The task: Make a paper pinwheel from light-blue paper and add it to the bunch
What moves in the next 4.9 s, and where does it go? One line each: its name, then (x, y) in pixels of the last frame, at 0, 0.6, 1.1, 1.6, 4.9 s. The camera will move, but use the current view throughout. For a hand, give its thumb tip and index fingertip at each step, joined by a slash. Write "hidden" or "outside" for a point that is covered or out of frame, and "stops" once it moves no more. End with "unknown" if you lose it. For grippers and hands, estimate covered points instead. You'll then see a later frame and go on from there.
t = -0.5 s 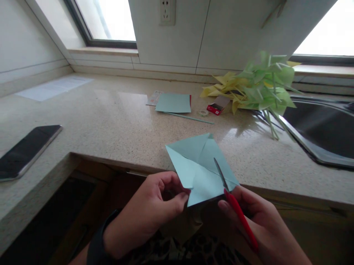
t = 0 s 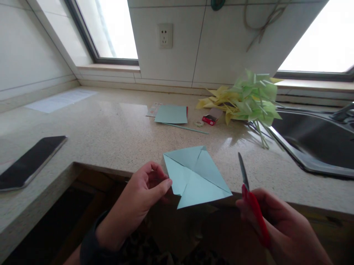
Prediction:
light-blue paper square with diagonal cuts: (192, 171) (181, 158) (177, 143) stops
red-handled scissors: (247, 193) (244, 153) (228, 145) stops
left hand: (174, 179)/(166, 180) (161, 155)/(161, 155) (156, 143)/(159, 143) (163, 172)/(178, 157) (161, 171)/(174, 161)
right hand: (235, 204)/(237, 206) (245, 157)/(249, 157) (232, 146)/(232, 149) (216, 115)/(225, 111) (214, 128)/(215, 131)

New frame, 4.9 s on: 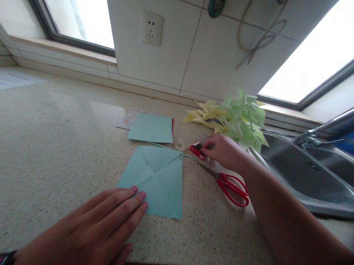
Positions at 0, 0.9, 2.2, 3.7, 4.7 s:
light-blue paper square with diagonal cuts: (154, 175) (154, 175) (152, 199) (148, 199) (148, 200)
small metal thumbtack: hidden (194, 154) (164, 213) (140, 223) (140, 225)
left hand: (125, 231)/(149, 211) (133, 240)/(145, 210) (139, 215)/(144, 213) (137, 228)/(140, 227) (135, 230)/(136, 229)
right hand: (203, 150)/(203, 154) (198, 154)/(199, 157) (168, 216)/(163, 223) (148, 221)/(143, 226) (147, 219)/(148, 220)

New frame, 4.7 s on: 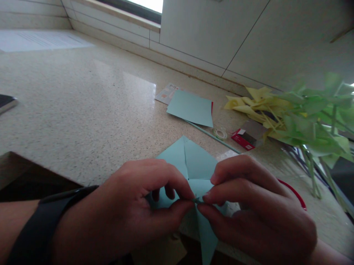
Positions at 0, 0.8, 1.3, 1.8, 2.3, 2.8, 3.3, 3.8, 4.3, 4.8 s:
light-blue paper square with diagonal cuts: (189, 180) (186, 175) (186, 167) (183, 169) (187, 169) (191, 171) (192, 173) (191, 175) (194, 175) (195, 176)
left hand: (185, 206)/(190, 205) (183, 212)/(196, 221) (176, 211)/(189, 221) (174, 209)/(187, 218) (177, 210)/(187, 216) (177, 205)/(193, 210) (178, 203)/(192, 203) (176, 208)/(189, 213) (184, 208)/(192, 214) (185, 210)/(191, 213)
right hand: (201, 200)/(208, 202) (209, 209)/(208, 209) (236, 176)/(225, 175) (233, 182)/(224, 184) (233, 188)/(226, 188) (224, 190)/(225, 179) (219, 194)/(209, 182) (213, 194)/(211, 181) (205, 190)/(208, 183) (205, 202)/(207, 198)

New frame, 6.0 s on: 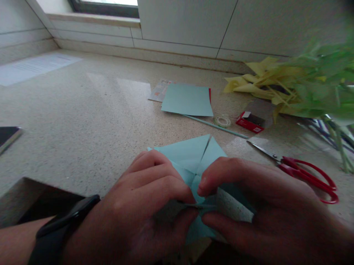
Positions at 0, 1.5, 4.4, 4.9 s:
light-blue paper square with diagonal cuts: (196, 175) (193, 179) (196, 185) (193, 185)
right hand: (206, 222)/(205, 197) (215, 153)/(218, 142) (209, 216)/(213, 214) (212, 223)/(213, 218)

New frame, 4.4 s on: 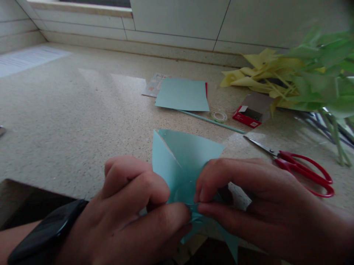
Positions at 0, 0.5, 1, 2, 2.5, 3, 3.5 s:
light-blue paper square with diagonal cuts: (189, 183) (186, 182) (189, 182) (193, 167) (193, 164) (190, 178) (192, 179)
right hand: (202, 215)/(206, 212) (204, 222)/(206, 217) (203, 226)/(199, 205) (208, 201)/(201, 209) (207, 199)/(198, 205) (206, 207)/(193, 208) (208, 216)/(197, 219)

